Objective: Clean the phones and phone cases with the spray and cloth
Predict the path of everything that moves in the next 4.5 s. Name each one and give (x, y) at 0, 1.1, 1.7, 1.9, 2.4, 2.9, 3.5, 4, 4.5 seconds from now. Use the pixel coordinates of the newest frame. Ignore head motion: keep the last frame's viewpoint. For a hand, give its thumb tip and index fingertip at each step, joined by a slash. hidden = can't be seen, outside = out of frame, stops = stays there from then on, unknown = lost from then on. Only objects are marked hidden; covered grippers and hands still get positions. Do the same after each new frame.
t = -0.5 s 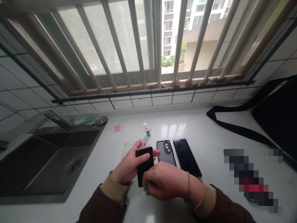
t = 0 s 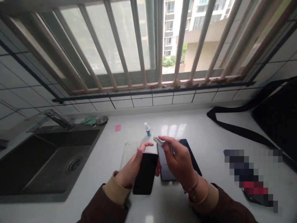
black-screen phone with silver edges: (146, 173) (145, 166) (144, 161) (136, 156) (135, 147) (142, 143) (142, 144) (134, 140) (142, 144)
gray cleaning cloth: (160, 142) (159, 145) (150, 150) (148, 153) (154, 149) (159, 143) (160, 141) (156, 146) (163, 141)
left hand: (140, 147)/(154, 147) (136, 139)/(145, 143) (132, 138)/(143, 140) (120, 139)/(132, 138) (123, 138)/(130, 135) (146, 147)/(140, 133) (147, 149)/(139, 136) (144, 144)/(129, 134) (141, 143)/(144, 137)
right hand: (164, 146)/(157, 141) (163, 141)/(158, 140) (154, 151)/(147, 149) (152, 153)/(145, 153) (156, 145)/(152, 146) (161, 140)/(159, 139) (162, 139)/(157, 136) (158, 142)/(154, 140) (167, 136)/(162, 136)

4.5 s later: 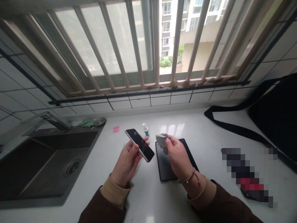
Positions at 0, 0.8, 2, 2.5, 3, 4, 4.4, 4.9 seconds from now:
black-screen phone with silver edges: (140, 145) (153, 163) (151, 157) (149, 162) (146, 161) (139, 143) (131, 142) (126, 144)
gray cleaning cloth: (161, 141) (155, 139) (160, 139) (155, 140) (151, 145) (136, 158) (134, 157) (136, 155)
left hand: (139, 144)/(142, 138) (154, 155)/(149, 153) (151, 153)/(151, 149) (155, 157)/(158, 155) (149, 147)/(153, 152) (141, 144)/(143, 142) (131, 141)/(136, 138) (122, 139)/(134, 136)
right hand: (164, 137)/(160, 136) (162, 141)/(154, 138) (160, 140)/(155, 138) (161, 143)/(153, 136) (159, 148)/(147, 143) (144, 169)/(134, 167) (144, 168)/(134, 165) (145, 166)/(135, 163)

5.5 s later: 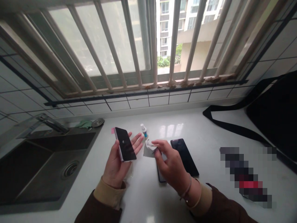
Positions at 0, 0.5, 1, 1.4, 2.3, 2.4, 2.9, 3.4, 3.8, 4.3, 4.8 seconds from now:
black-screen phone with silver edges: (125, 144) (135, 148) (138, 155) (146, 158) (146, 161) (146, 161) (146, 165) (145, 160) (146, 163) (145, 163) (144, 166)
gray cleaning cloth: (150, 149) (152, 150) (151, 152) (152, 152) (151, 155) (151, 155) (153, 160) (161, 145) (163, 142) (163, 142) (160, 145)
left hand: (120, 139)/(132, 133) (134, 141)/(142, 138) (140, 145)/(145, 136) (139, 146)/(141, 144) (144, 157)/(138, 138) (151, 176)/(145, 139) (151, 191)/(157, 143) (149, 182)/(156, 141) (147, 182)/(154, 141) (149, 183)/(153, 141) (152, 175)/(154, 144)
right hand: (156, 150)/(151, 143) (154, 146)/(151, 146) (152, 146)/(149, 146) (152, 147)/(152, 150) (152, 150)/(151, 154) (152, 150)/(151, 154) (148, 150)/(146, 151) (163, 140)/(161, 143) (165, 138)/(165, 142) (163, 139)/(163, 144) (164, 144)/(163, 144)

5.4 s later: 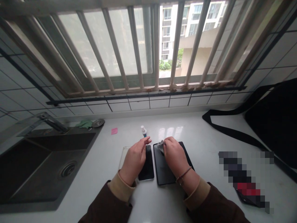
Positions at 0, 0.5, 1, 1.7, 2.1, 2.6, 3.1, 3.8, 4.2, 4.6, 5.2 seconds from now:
gray cleaning cloth: (161, 147) (162, 140) (163, 140) (152, 145) (152, 144) (144, 157) (146, 163) (149, 147) (141, 163) (146, 162) (150, 147)
black-rimmed translucent phone case: (163, 165) (157, 161) (150, 160) (151, 163) (149, 162) (144, 153) (142, 152) (145, 160) (139, 151) (144, 150) (149, 160)
left hand: (146, 144)/(151, 138) (151, 144)/(155, 141) (148, 143)/(164, 156) (150, 145)/(163, 150) (148, 144)/(163, 159) (142, 139)/(155, 146) (139, 138)/(152, 143) (147, 143)/(159, 150) (137, 138)/(150, 144) (137, 138)/(150, 142) (148, 143)/(159, 159)
right hand: (166, 144)/(162, 146) (165, 138)/(162, 138) (166, 136)/(163, 140) (156, 148)/(148, 144) (156, 149)/(148, 148) (149, 157)/(142, 160) (150, 156)/(146, 159) (156, 150)/(146, 144) (148, 166)/(138, 167) (149, 158)/(144, 158) (156, 150)/(147, 144)

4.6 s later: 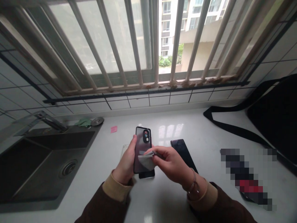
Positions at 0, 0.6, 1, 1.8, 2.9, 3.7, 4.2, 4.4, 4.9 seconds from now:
gray cleaning cloth: (147, 160) (151, 145) (154, 141) (144, 156) (151, 157) (146, 160) (155, 148) (156, 150) (166, 144)
black-rimmed translucent phone case: (143, 150) (150, 161) (149, 157) (138, 148) (144, 151) (139, 147) (148, 154) (152, 157) (163, 158)
left hand: (138, 136)/(150, 140) (148, 141)/(160, 157) (147, 140)/(156, 146) (130, 135)/(146, 139) (138, 137)/(149, 141) (135, 140)/(136, 131) unknown
right hand: (150, 157)/(144, 157) (157, 148)/(147, 142) (161, 147)/(152, 142) (152, 159)/(141, 160) (156, 156)/(150, 155) (150, 160)/(144, 162) (156, 145)/(154, 148) (158, 144)/(155, 148) (167, 144)/(166, 148)

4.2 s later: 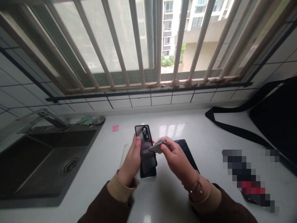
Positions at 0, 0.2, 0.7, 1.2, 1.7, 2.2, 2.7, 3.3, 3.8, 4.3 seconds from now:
gray cleaning cloth: (157, 147) (157, 150) (167, 144) (165, 143) (175, 135) (178, 136) (181, 135) (181, 130) (177, 130) (156, 138)
black-rimmed translucent phone case: (150, 153) (154, 157) (165, 157) (162, 155) (166, 157) (160, 148) stops
large all-black phone: (187, 154) (187, 154) (187, 154) (187, 154) (184, 168) (183, 163) (183, 161) (179, 159) (168, 166) (161, 164)
right hand: (158, 144)/(155, 148) (159, 143)/(157, 147) (168, 144)/(167, 147) (167, 147)/(166, 149) (176, 136)/(176, 140) (181, 137)/(181, 139) (182, 137)/(181, 138) (182, 129)/(178, 130) (177, 130)/(174, 130) (163, 145)/(153, 138)

